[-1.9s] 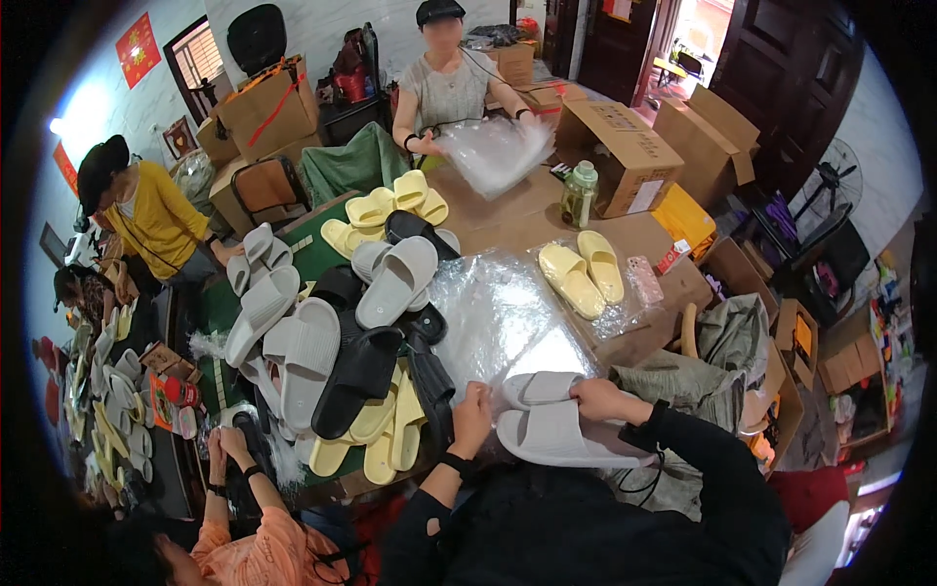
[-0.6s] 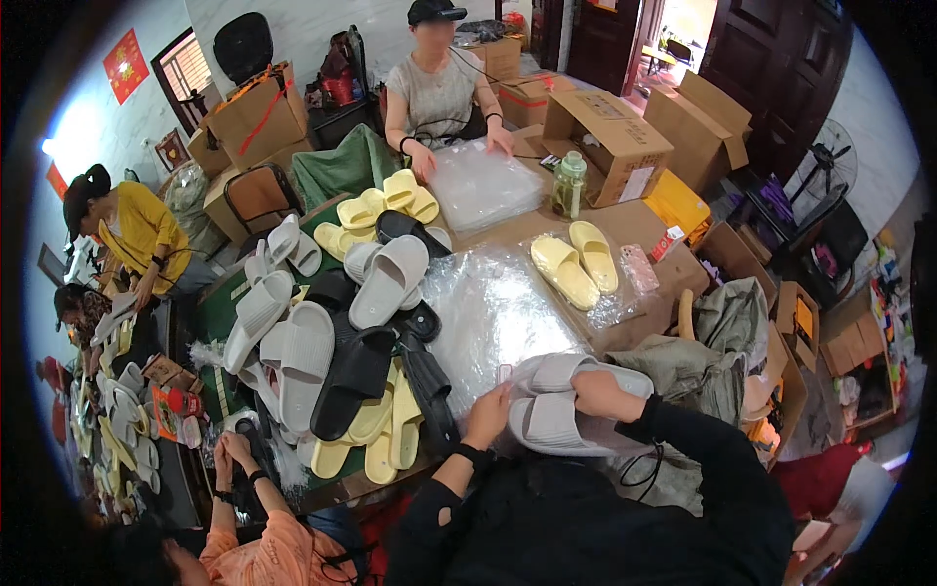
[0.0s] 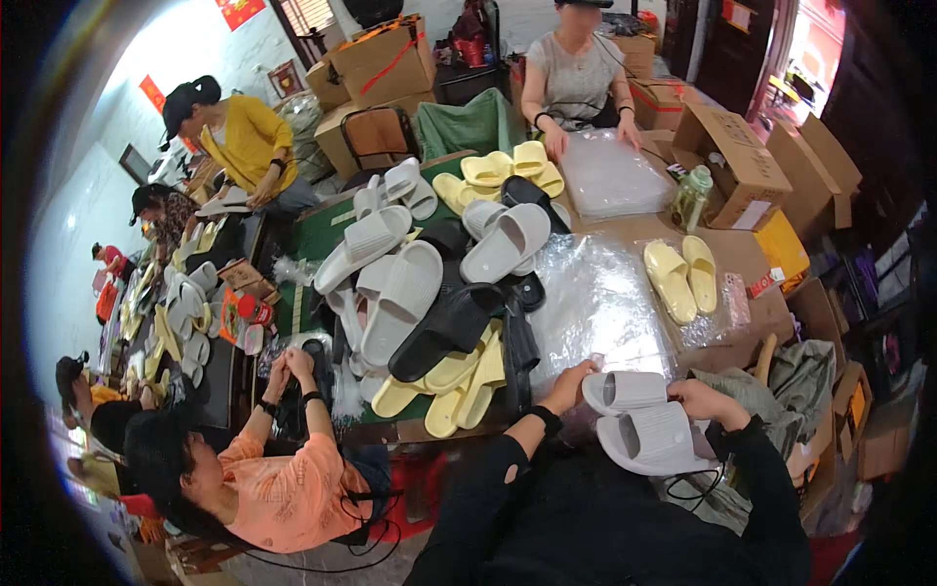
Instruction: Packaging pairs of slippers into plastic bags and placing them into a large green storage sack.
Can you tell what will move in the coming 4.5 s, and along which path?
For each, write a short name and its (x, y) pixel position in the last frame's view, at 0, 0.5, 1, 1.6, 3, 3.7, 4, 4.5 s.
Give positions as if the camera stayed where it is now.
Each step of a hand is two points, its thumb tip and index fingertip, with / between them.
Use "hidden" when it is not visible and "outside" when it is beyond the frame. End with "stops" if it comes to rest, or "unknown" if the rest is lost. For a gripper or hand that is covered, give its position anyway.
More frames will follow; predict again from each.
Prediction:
pair of light grey slippers: (644, 422) (640, 402) (657, 376) (646, 368) (612, 344) (577, 349) (569, 346) (517, 368)
clear plastic bag: (605, 319) (604, 320) (625, 336) (622, 338) (587, 348) (573, 356) (571, 358) (526, 374)
left hand: (598, 377)/(600, 372) (597, 370)/(601, 359) (610, 388)/(617, 367) (635, 397)/(654, 378) (571, 387)/(572, 357) (576, 342)/(579, 328) (575, 355)/(576, 334) (550, 390)/(546, 363)
right hand: (666, 412)/(663, 402) (665, 391)/(663, 386) (649, 398)/(652, 384) (631, 383)/(633, 369) (578, 298)/(576, 290) (616, 380)/(611, 330) (631, 359)/(632, 346) (608, 369)/(606, 368)

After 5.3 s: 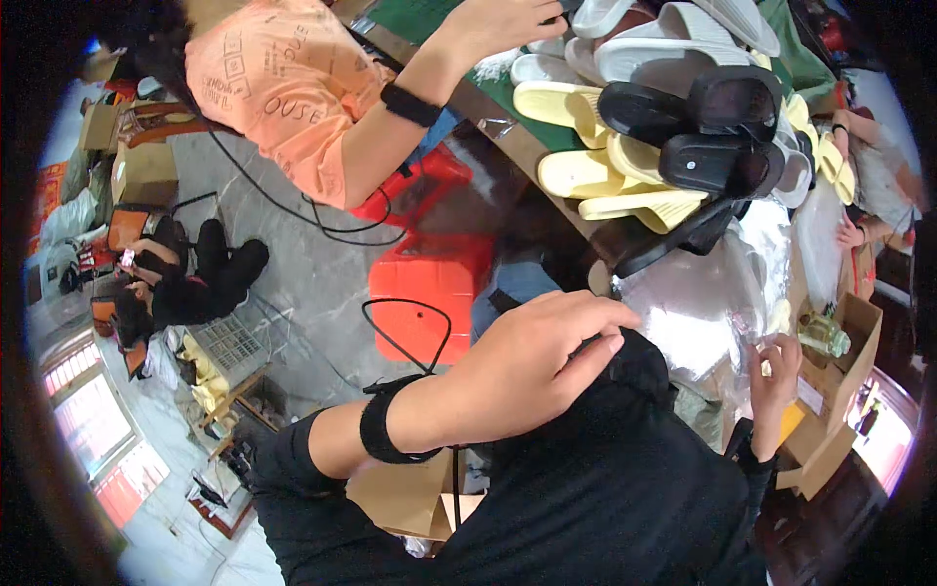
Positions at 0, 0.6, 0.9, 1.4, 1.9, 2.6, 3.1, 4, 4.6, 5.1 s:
pair of light grey slippers: (717, 300) (752, 309) (779, 371) (843, 409) (769, 357) (779, 364) stops
clear plastic bag: (703, 315) (729, 315) (782, 365) (847, 428) (769, 371) (779, 382) stops
pair of black slippers: (706, 135) (706, 135) (706, 135) (706, 135) (706, 135) (691, 133) (716, 157) (705, 266) stops
left hand: (612, 343)/(629, 323) (625, 335)/(639, 319) (654, 290)/(662, 285) (673, 328)/(682, 315) (675, 311)/(690, 298) (680, 120)/(656, 92) (701, 165)/(693, 156) (635, 264)/(646, 251) (640, 289)/(639, 285) (628, 290)/(641, 290)
right hand: (758, 353)/(767, 361) (794, 373)/(800, 368) (791, 439)/(800, 427) (817, 433)/(824, 427) (736, 397)/(736, 396) (706, 217)/(681, 213) (706, 220)/(703, 200) (714, 320)/(739, 314) (706, 279)/(718, 271) (711, 277)/(716, 274)

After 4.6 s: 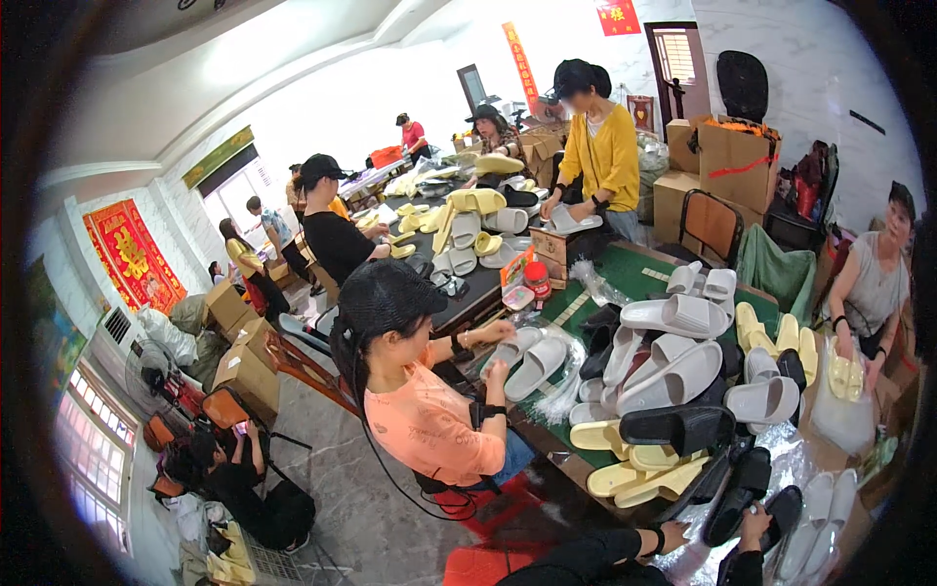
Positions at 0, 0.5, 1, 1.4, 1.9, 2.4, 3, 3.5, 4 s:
pair of black slippers: (754, 508) (753, 511) (753, 512) (754, 512) (763, 508) (758, 537) (720, 567) stops
clear plastic bag: (732, 513) (732, 513) (732, 513) (732, 513) (732, 513) (732, 513) (750, 501) stops
left hand: (682, 546)/(683, 544) (672, 551)/(685, 548) (671, 550)/(686, 546) (675, 551)/(687, 547) (682, 553)/(694, 545) (688, 545)/(699, 531) (698, 526)/(720, 511) (700, 526)/(720, 512) (695, 533)/(724, 507)
right hand: (745, 515)/(756, 503) (750, 510)/(756, 506) (747, 508)/(762, 494) (750, 509)/(767, 494) (762, 512)/(778, 502) (768, 549)/(776, 541) outside/(738, 574) stops

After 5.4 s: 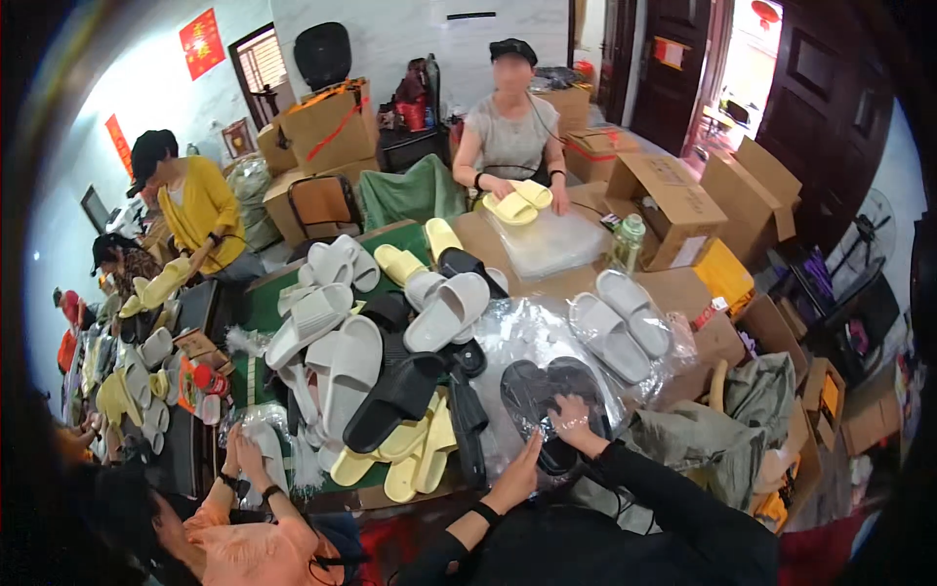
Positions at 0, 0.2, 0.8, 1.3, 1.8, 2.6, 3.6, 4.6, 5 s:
pair of light grey slippers: (619, 325) (619, 325) (619, 325) (619, 325) (619, 325) (619, 325) (619, 325) (642, 334) (694, 390)
clear plastic bag: (630, 335) (630, 335) (630, 335) (630, 335) (630, 335) (630, 335) (630, 335) (651, 343) (703, 398)
pair of black slippers: (553, 407) (554, 401) (562, 394) (604, 388) (802, 491) (701, 483) hidden hidden hidden
clear plastic bag: (545, 384) (546, 383) (561, 404) (608, 404) (792, 500) (697, 483) hidden hidden hidden
bagged pair of yellow slippers: hidden hidden hidden hidden hidden hidden (643, 300) (678, 302) (745, 329)
large green woven sack: (688, 454) (688, 454) (688, 454) (688, 454) (667, 485) (688, 491) (656, 478) (659, 488) (661, 502)
left hand: (533, 467)/(538, 429) (550, 469)/(557, 429) (532, 429)/(506, 373) (609, 466)/(620, 414) (615, 506)/(649, 494) (616, 473)/(633, 473) (558, 484)/(556, 473) (575, 458)/(570, 447) (597, 405)/(588, 411)
right hand: (550, 413)/(555, 402) (541, 398)/(550, 387) (558, 450)/(562, 382) (610, 438)/(623, 400) (796, 508)/(811, 510) (675, 499)/(687, 499) (639, 329)/(661, 323) (660, 365)/(676, 355) (706, 443)/(730, 411)

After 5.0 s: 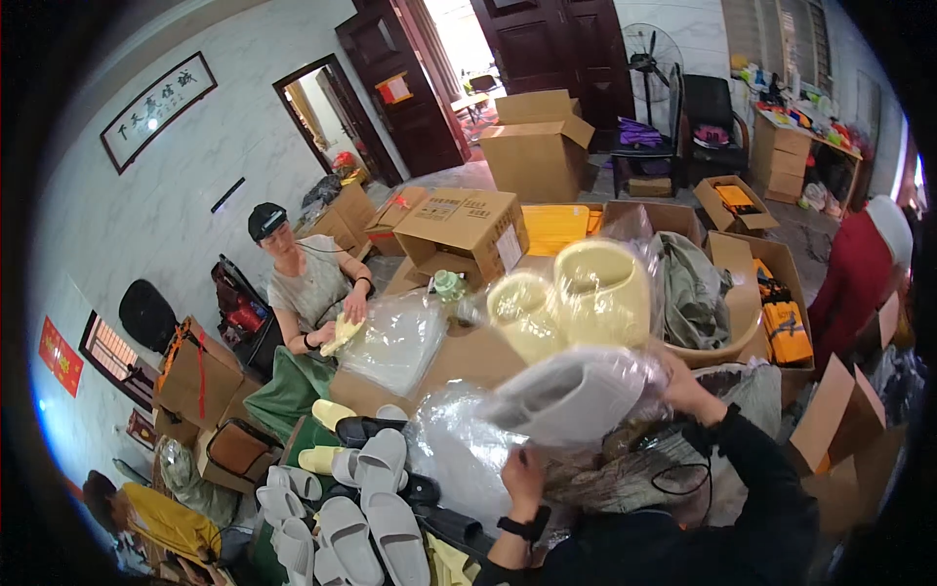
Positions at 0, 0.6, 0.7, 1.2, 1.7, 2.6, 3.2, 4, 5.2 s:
pair of light grey slippers: (568, 396) (651, 475) (651, 484) (642, 516) (659, 481) (664, 450) (676, 425) stops
clear plastic bag: (580, 396) (659, 469) (659, 478) (650, 509) (667, 478) (669, 449) (682, 426) stops
bagged pair of yellow slippers: (571, 300) (635, 436) (630, 451) (629, 478) (638, 451) (641, 489) (661, 459) stops
large green woven sack: (666, 447) (655, 442) (658, 447) (669, 450) (667, 444) (653, 441) (671, 426) (672, 425) (666, 450)
left hand: (530, 448)/(529, 457) (516, 429)/(529, 434) (522, 428)/(531, 435) (560, 427)/(540, 433) (556, 416)/(555, 442) (549, 422)/(553, 441) (531, 402)/(550, 415) (531, 389)/(556, 389) (561, 410)/(543, 376)
right hand: (640, 395)/(637, 350) (702, 445)/(686, 420) (704, 450)/(684, 433) (700, 470)/(677, 462) (686, 459)/(668, 440) (668, 411)/(677, 390) (773, 333)/(791, 319) (698, 473)/(709, 423) (618, 540)/(614, 547)

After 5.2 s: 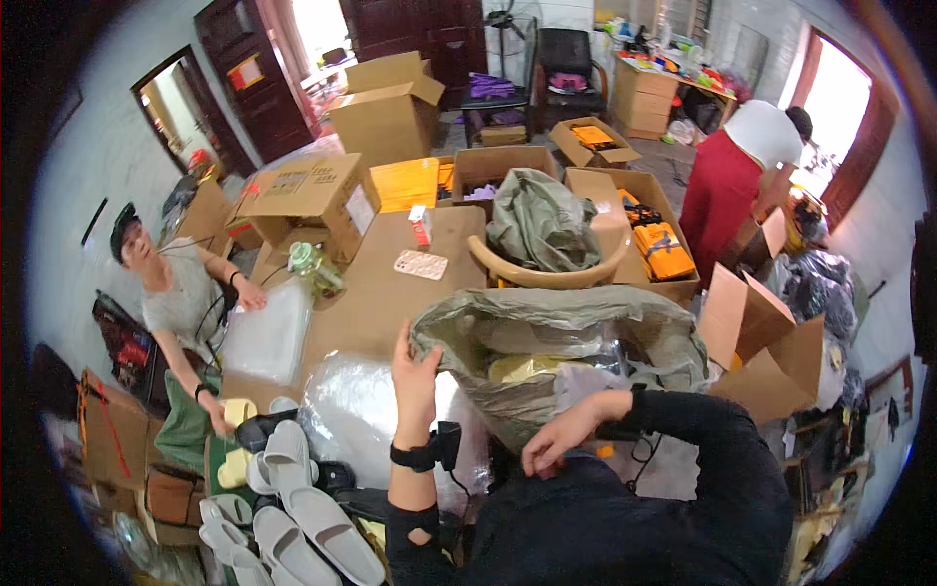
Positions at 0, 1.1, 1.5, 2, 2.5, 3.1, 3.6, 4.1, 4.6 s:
large green woven sack: (556, 359) (444, 382) stops
pair of light grey slippers: (312, 541) (291, 558) (305, 547) (318, 470) (390, 427) (395, 409) (447, 372) (447, 394) (479, 436)
left hand: (438, 349)/(412, 319) (332, 571)/outside (364, 567)/(352, 570) (403, 499)/(397, 487) (479, 479)/(468, 460) (479, 478)/(459, 465) (446, 467)/(441, 452) (467, 469)/(450, 452) (440, 464)/(423, 454)
right hand: (545, 470)/(544, 478) (406, 537)/(414, 532) (379, 536)/(394, 542) (386, 444)/(380, 444) (431, 421)/(421, 414) (427, 393)/(423, 391) (471, 356)/(460, 361) (471, 374)/(457, 376) (505, 420)/(493, 427)

